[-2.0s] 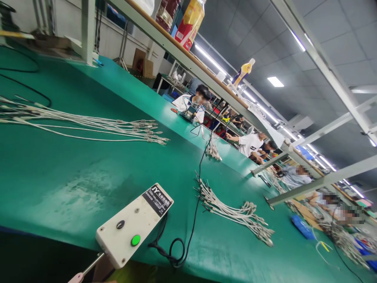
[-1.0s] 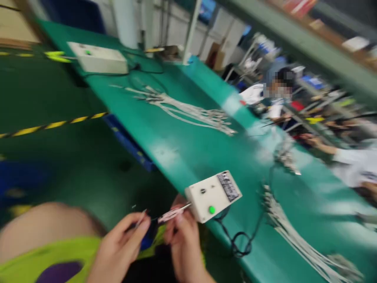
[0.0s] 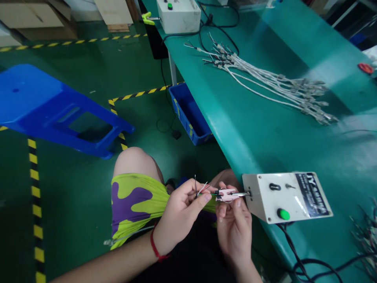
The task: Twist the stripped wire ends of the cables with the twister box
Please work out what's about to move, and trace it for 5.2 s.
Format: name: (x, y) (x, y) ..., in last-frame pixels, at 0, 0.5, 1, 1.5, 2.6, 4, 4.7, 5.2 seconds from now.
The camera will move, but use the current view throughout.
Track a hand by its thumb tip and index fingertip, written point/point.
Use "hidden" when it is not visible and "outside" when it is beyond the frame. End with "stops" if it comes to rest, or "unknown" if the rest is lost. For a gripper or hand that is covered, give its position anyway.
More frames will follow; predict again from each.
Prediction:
white cable with stripped wire ends: (198, 194) (200, 197) (201, 196) (201, 197) (197, 197) (199, 220) (205, 222) (199, 208)
left hand: (211, 192)/(211, 195) (213, 196)/(212, 197) (214, 194)/(212, 199) (214, 195)/(213, 198) (210, 195)/(206, 201) (213, 223)/(209, 225) (217, 229)/(215, 238) (211, 211)/(210, 216)
right hand: (237, 197)/(231, 189) (236, 196)/(231, 189) (236, 196)/(231, 187) (237, 197)/(231, 186) (259, 222)/(284, 212) (215, 227)/(215, 223) (220, 219)/(223, 215) (214, 216)/(213, 220)

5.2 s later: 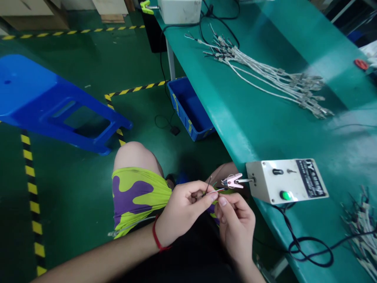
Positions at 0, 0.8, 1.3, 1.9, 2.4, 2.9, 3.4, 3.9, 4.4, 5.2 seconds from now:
white cable with stripped wire ends: (206, 193) (203, 182) (207, 182) (207, 184) (208, 184) (205, 183) (207, 196) (212, 203) (208, 192) (203, 179)
left hand: (218, 195)/(217, 200) (216, 179)/(216, 180) (221, 181)/(218, 185) (220, 182)/(218, 185) (220, 182)/(218, 186) (217, 182)/(216, 185) (220, 197)/(218, 200) (223, 204)/(223, 214) (218, 192)/(218, 198) (214, 176)/(211, 183)
right hand: (221, 200)/(220, 204) (245, 183)/(236, 182) (244, 182)/(235, 176) (244, 182)/(235, 176) (263, 203)/(289, 200) (261, 207)/(278, 201) (221, 198)/(220, 195) (225, 199)/(226, 193) (223, 199)/(222, 197) (244, 182)/(235, 177)

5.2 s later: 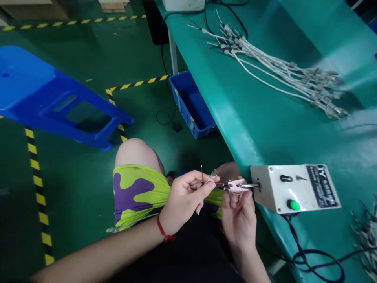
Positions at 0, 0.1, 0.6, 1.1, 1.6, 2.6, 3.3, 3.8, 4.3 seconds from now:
white cable with stripped wire ends: (204, 184) (204, 184) (210, 187) (210, 189) (208, 188) (217, 210) (205, 189) (203, 183) (209, 187)
left hand: (215, 182)/(212, 188) (216, 182)/(212, 188) (223, 188)/(218, 194) (222, 190)/(219, 195) (221, 188)/(218, 195) (226, 215)/(224, 222) (214, 189)/(213, 190) (214, 183)/(212, 185) (221, 187)/(218, 189)
right hand: (247, 188)/(238, 181) (247, 187)/(238, 180) (248, 186)/(238, 180) (249, 190)/(237, 182) (274, 211)/(300, 206) (227, 203)/(225, 204) (241, 193)/(228, 199) (247, 188)/(238, 177) (246, 187)/(238, 178)

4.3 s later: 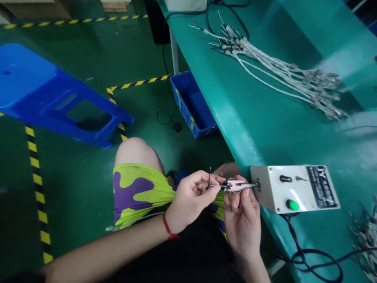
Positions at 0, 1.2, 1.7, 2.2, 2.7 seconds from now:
white cable with stripped wire ends: (209, 186) (210, 186) (210, 186) (202, 188) (211, 207)
left hand: (221, 186)/(218, 188) (222, 186)/(218, 188) (222, 188)/(219, 191) (215, 188)/(212, 192) (222, 212)/(221, 215)
right hand: (246, 187)/(238, 177) (246, 188)/(240, 177) (260, 214)/(289, 209) (261, 218)/(275, 212) (228, 208)/(226, 208)

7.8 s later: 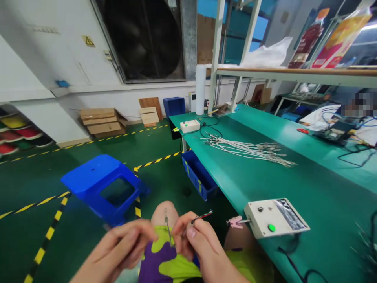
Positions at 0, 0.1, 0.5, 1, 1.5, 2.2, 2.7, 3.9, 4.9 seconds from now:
white cables with stripped wire ends: (184, 231) (194, 237) (203, 239) (208, 239) (206, 233) (207, 228) (208, 222) (210, 223) (206, 226)
right hand: (187, 226)/(175, 237) (194, 235)/(183, 249) (216, 257)/(218, 266) (222, 234)/(223, 233) (223, 233)/(224, 234) (232, 225)/(225, 234) (240, 219)/(234, 216) (240, 219)/(235, 218) (247, 238)/(253, 233)

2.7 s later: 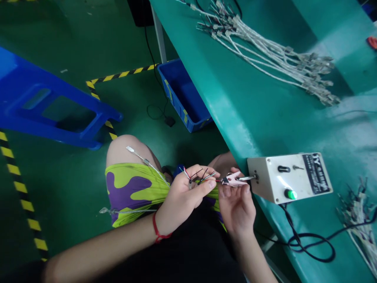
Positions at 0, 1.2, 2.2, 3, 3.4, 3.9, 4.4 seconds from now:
white cables with stripped wire ends: (193, 183) (197, 183) (189, 190) (194, 207) (192, 203) (193, 201) (191, 196)
left hand: (217, 180)/(216, 180) (225, 180)/(220, 184) (215, 183)/(206, 193) (223, 210)/(223, 221) (218, 200)/(218, 210) (221, 201)/(218, 211) (217, 194)/(216, 197)
right hand: (247, 183)/(234, 171) (246, 181)/(234, 173) (251, 208)/(260, 201) (230, 203)/(232, 199) (224, 207)/(226, 204) (225, 196)/(225, 196) (219, 195)/(217, 194)

